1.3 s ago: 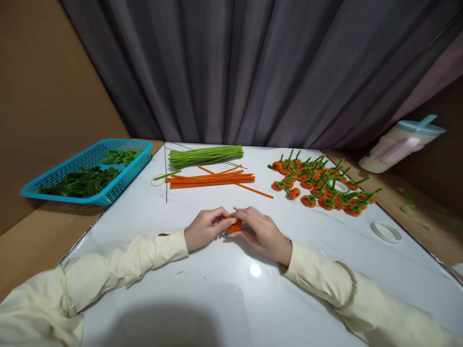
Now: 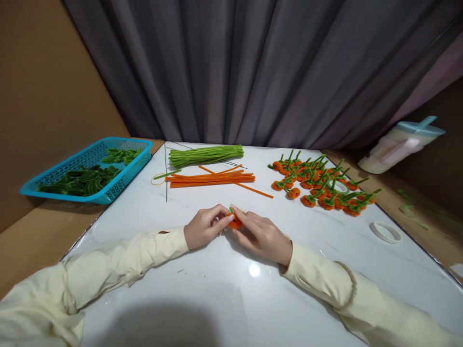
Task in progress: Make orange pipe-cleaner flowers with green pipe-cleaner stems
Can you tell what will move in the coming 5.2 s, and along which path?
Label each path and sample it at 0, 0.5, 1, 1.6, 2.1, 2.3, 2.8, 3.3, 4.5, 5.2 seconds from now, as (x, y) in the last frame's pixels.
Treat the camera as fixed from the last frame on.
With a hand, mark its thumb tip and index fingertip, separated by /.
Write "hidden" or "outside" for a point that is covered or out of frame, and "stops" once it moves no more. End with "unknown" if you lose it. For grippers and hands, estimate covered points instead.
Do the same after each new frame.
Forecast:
left hand: (232, 217)/(230, 221) (234, 218)/(229, 224) (235, 217)/(230, 212) (234, 226)/(232, 221) (232, 214)/(233, 209) (231, 214)/(237, 205) (233, 214)/(238, 210) (235, 216)/(233, 216) (235, 221)/(238, 215) (220, 217)/(232, 211)
right hand: (237, 231)/(232, 206) (237, 232)/(231, 207) (239, 229)/(231, 210) (238, 237)/(236, 223) (240, 227)/(240, 218) (242, 224)/(237, 219) (241, 225)/(236, 216) (240, 225)/(234, 221) (242, 224)/(235, 222) (245, 224)/(240, 223)

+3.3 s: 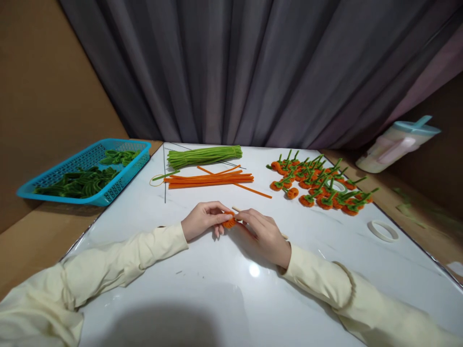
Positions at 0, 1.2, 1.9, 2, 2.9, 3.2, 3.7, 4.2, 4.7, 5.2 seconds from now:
left hand: (234, 216)/(232, 216) (234, 222)/(237, 216) (219, 217)/(231, 211) (220, 217)/(232, 211) (220, 220)/(229, 214) (220, 221)/(228, 216) (222, 218)/(227, 212) (220, 219)/(230, 214) (223, 219)/(228, 218) (223, 220)/(227, 225)
right hand: (239, 225)/(233, 221) (241, 225)/(234, 222) (244, 224)/(239, 223) (244, 224)/(239, 223) (245, 225)/(239, 224) (245, 226)/(238, 224) (245, 224)/(239, 223) (245, 224)/(239, 223) (248, 224)/(239, 225) (250, 225)/(240, 231)

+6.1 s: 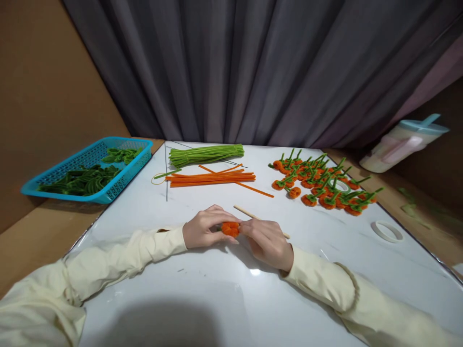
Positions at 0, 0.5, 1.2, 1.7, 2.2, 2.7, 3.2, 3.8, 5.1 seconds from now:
orange pipe-cleaner flower with green stem: (231, 228) (229, 223) (231, 222) (229, 225) (233, 224) (238, 226) (246, 218) (284, 168) (292, 161)
left hand: (237, 245)/(244, 224) (236, 236)/(238, 219) (237, 211)/(238, 234) (236, 212)/(240, 227) (235, 214)/(240, 228) (237, 220)/(242, 221) (251, 217)/(248, 212) (285, 160)/(283, 161) (284, 163)/(284, 158)
right hand: (249, 232)/(238, 234) (245, 229)/(236, 219) (236, 220)/(225, 220) (240, 228)/(231, 220) (246, 229)/(234, 222) (243, 233)/(239, 231) (267, 239)/(256, 231) (348, 319)/(334, 297) unknown

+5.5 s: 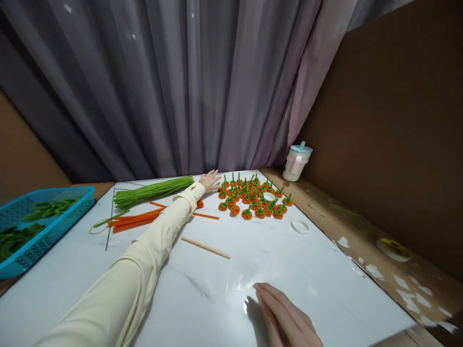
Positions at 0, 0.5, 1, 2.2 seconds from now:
small dark green pipe-cleaner piece: (216, 189) (216, 189) hidden (231, 250)

